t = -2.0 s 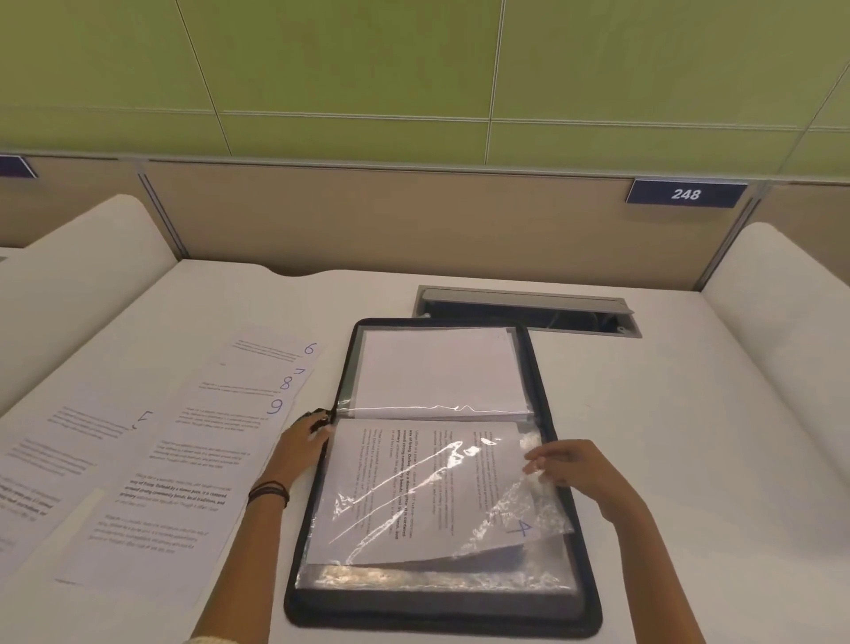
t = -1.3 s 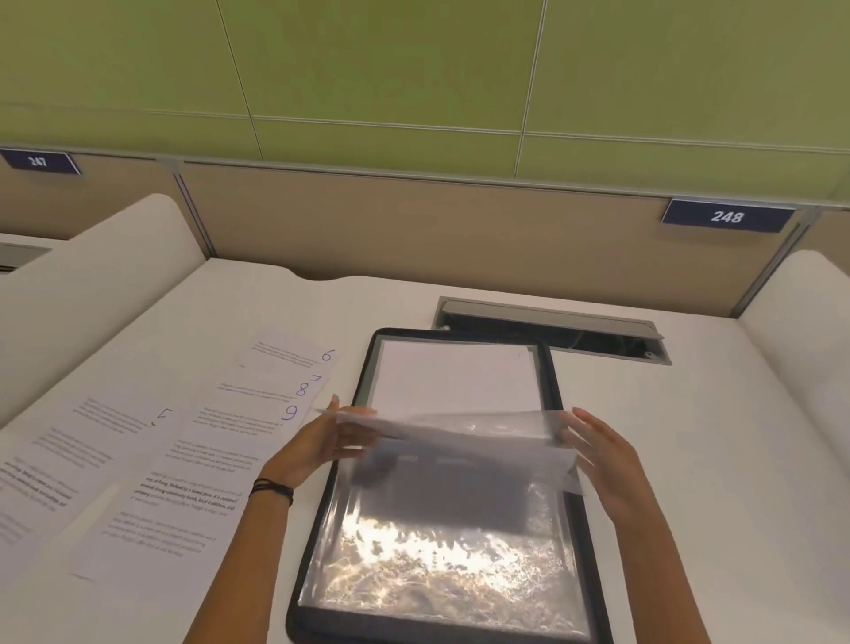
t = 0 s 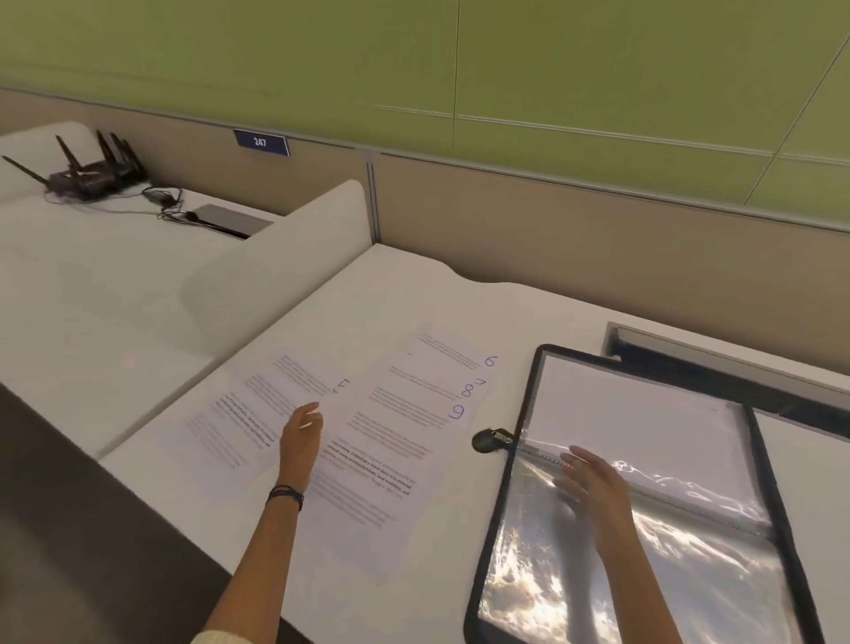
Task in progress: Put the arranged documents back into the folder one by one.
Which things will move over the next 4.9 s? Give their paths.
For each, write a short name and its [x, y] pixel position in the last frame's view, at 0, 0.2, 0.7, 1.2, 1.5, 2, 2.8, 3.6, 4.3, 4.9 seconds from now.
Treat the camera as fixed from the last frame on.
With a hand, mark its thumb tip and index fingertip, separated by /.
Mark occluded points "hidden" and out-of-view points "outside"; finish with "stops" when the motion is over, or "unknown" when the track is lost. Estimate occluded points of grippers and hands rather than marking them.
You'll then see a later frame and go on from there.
printed sheet numbered 5: [250, 418] [251, 409] [248, 424] [240, 428] [215, 436] [202, 422] [320, 315] [584, 390] [777, 492] outside
left hand: [320, 419]/[319, 407] [263, 437]/[221, 430] [218, 451]/[161, 465] [209, 451]/[151, 453] [175, 467]/[116, 478] [115, 424]/[94, 408] [261, 296]/[256, 286] [508, 335]/[510, 326] [661, 437]/[665, 425] [726, 523]/[718, 511]
right hand: [558, 456]/[563, 452] [490, 459]/[485, 441] [418, 479]/[420, 466] [418, 479]/[413, 469] [421, 480]/[414, 463] [424, 475]/[414, 459] [529, 453]/[519, 431] [710, 506]/[715, 473] outside outside

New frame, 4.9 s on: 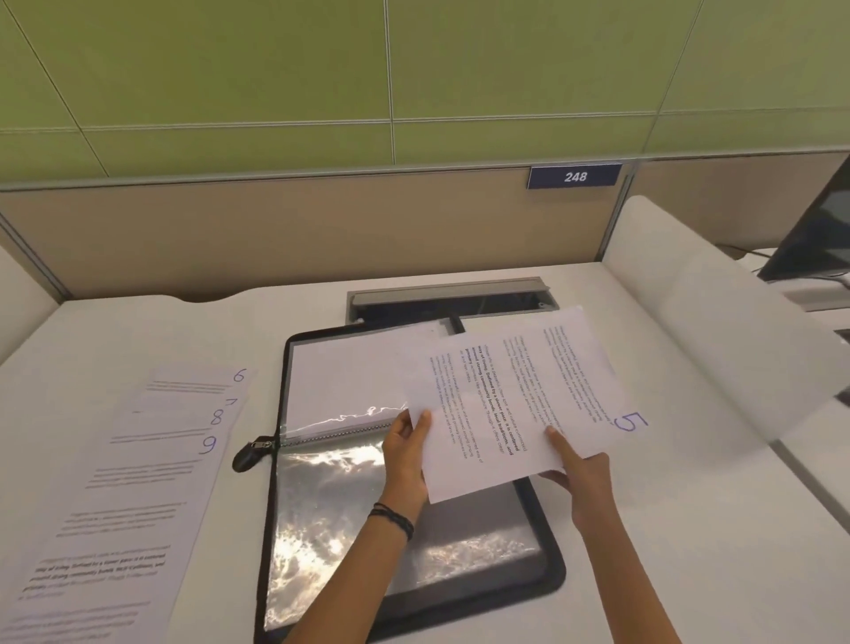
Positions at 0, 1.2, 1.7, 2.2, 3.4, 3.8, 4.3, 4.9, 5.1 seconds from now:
printed sheet numbered 5: [515, 398] [620, 405] [622, 424] [615, 442] [593, 486] [594, 480] stops
left hand: [431, 414]/[429, 408] [493, 479]/[486, 447] [494, 478]/[498, 469] [500, 461]/[498, 469] [512, 474]/[508, 485] [497, 475]/[499, 462] [478, 424]/[487, 408] [465, 415]/[472, 404] [457, 431]/[467, 418]
right hand: [543, 424]/[564, 411] [623, 442]/[646, 445] [621, 460]/[650, 464] [623, 479]/[649, 480] [568, 493]/[578, 528] [516, 479]/[504, 466] [500, 478]/[492, 452] [484, 482]/[491, 459] [484, 473]/[491, 458]

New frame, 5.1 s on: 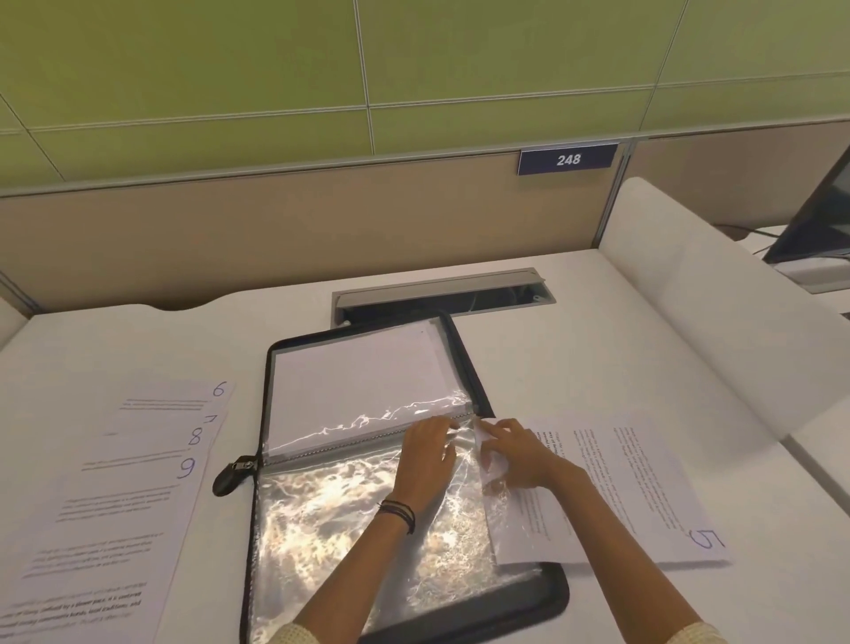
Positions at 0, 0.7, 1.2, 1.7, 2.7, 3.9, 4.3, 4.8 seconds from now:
printed sheet numbered 5: [600, 489] [597, 489] [579, 485] [510, 497] [473, 501] [403, 516] [396, 499] [383, 416]
left hand: [449, 442]/[459, 427] [361, 439]/[358, 413] [358, 435]/[358, 412] [358, 430]/[356, 429] [361, 428]/[357, 418] [325, 436]/[327, 419] [250, 466]/[256, 473] [220, 448]/[239, 443]
right hand: [479, 486]/[486, 470] [628, 470]/[649, 449] [612, 452]/[640, 438] [559, 433]/[566, 426] [556, 471]/[568, 477] [483, 468]/[482, 478] [476, 440]/[472, 458] [489, 382]/[460, 386]

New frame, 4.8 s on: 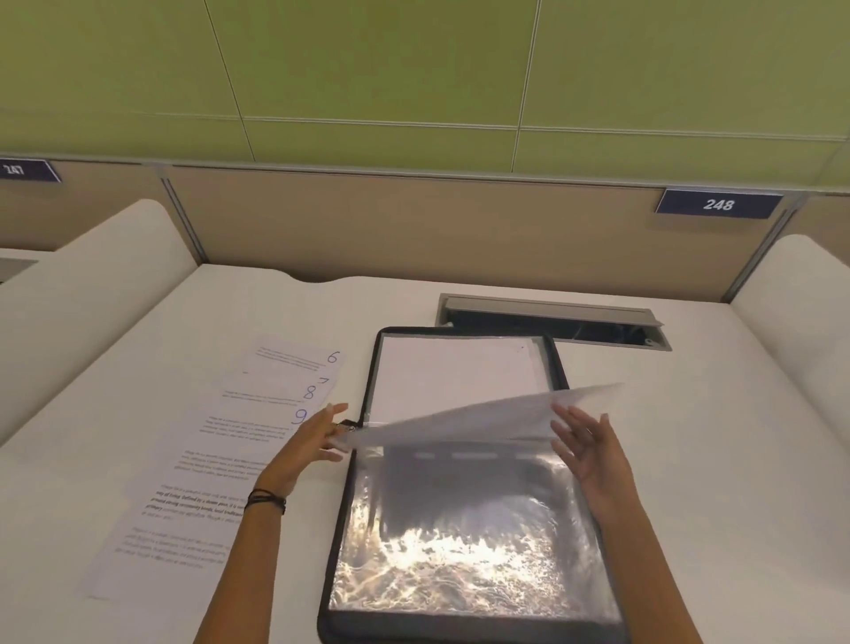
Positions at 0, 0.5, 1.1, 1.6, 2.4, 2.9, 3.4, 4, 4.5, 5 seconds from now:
printed sheet numbered 5: [471, 420] [466, 385] stops
printed sheet numbered 6: [286, 364] [286, 364] [286, 364] [255, 394] [242, 365] [184, 366] [169, 335] [322, 332] [449, 380] [547, 413]
left hand: [340, 407]/[351, 407] [304, 416]/[313, 407] [194, 446]/[187, 429] [190, 424]/[172, 420] [173, 386]/[169, 396] [128, 347]/[128, 352] [111, 301]/[108, 298] [210, 290]/[216, 290] [328, 324]/[334, 325] [427, 362]/[432, 362]
right hand: [601, 412]/[567, 408] [558, 406]/[555, 386] [369, 445]/[357, 423] [250, 462]/[275, 453] [238, 461]/[275, 444] [276, 462]/[277, 438] [311, 442]/[305, 423] [367, 460]/[361, 448] [440, 464]/[454, 445] [558, 497]/[556, 493]

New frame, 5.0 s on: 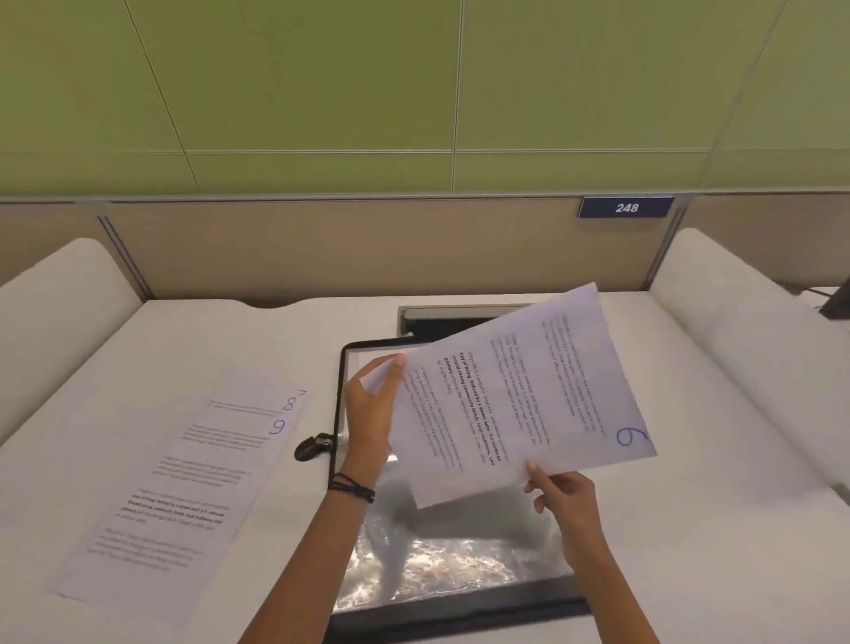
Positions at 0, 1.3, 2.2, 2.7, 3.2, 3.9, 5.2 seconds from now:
printed sheet numbered 6: [511, 398] [669, 417] [656, 461] [656, 491] [658, 508] stops
black folder with clear sleeves: [445, 511] [445, 511] [463, 463] [464, 465] [454, 465] [452, 458] [452, 456]
left hand: [402, 361]/[406, 361] [555, 485]/[544, 449] [534, 457]/[524, 439] [558, 473]/[544, 441] [567, 524]/[556, 497] [551, 484]/[552, 453] [544, 474]/[540, 431]
right hand: [529, 467]/[527, 465] [682, 479]/[673, 487] [674, 515]/[673, 530] [679, 548]/[682, 576] [655, 561]/[669, 611] [553, 490]/[554, 454] [540, 460]/[532, 443]

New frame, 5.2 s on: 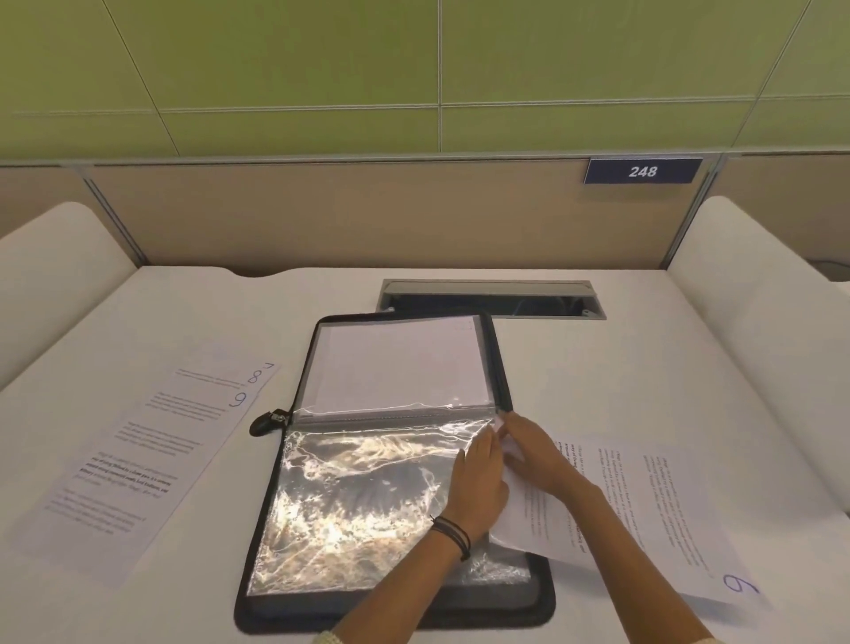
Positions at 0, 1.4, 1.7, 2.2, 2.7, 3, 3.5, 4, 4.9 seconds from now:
printed sheet numbered 6: [618, 515] [617, 514] [607, 511] [612, 519] [609, 518] [610, 518] [610, 518] [605, 517] [599, 514]
left hand: [498, 469]/[500, 422] [404, 430]/[404, 403] [468, 443]/[469, 417] [510, 471]/[498, 432] [503, 467]/[498, 422] [508, 458]/[502, 413] [506, 465]/[499, 415] [507, 469]/[499, 423] [417, 418]/[414, 411]
right hand: [498, 452]/[493, 434] [662, 478]/[657, 460] [622, 471]/[622, 454] [529, 468]/[533, 430] [503, 464]/[507, 418] [499, 464]/[497, 421] [495, 462]/[488, 425] [570, 442]/[562, 427] [654, 489]/[681, 474]

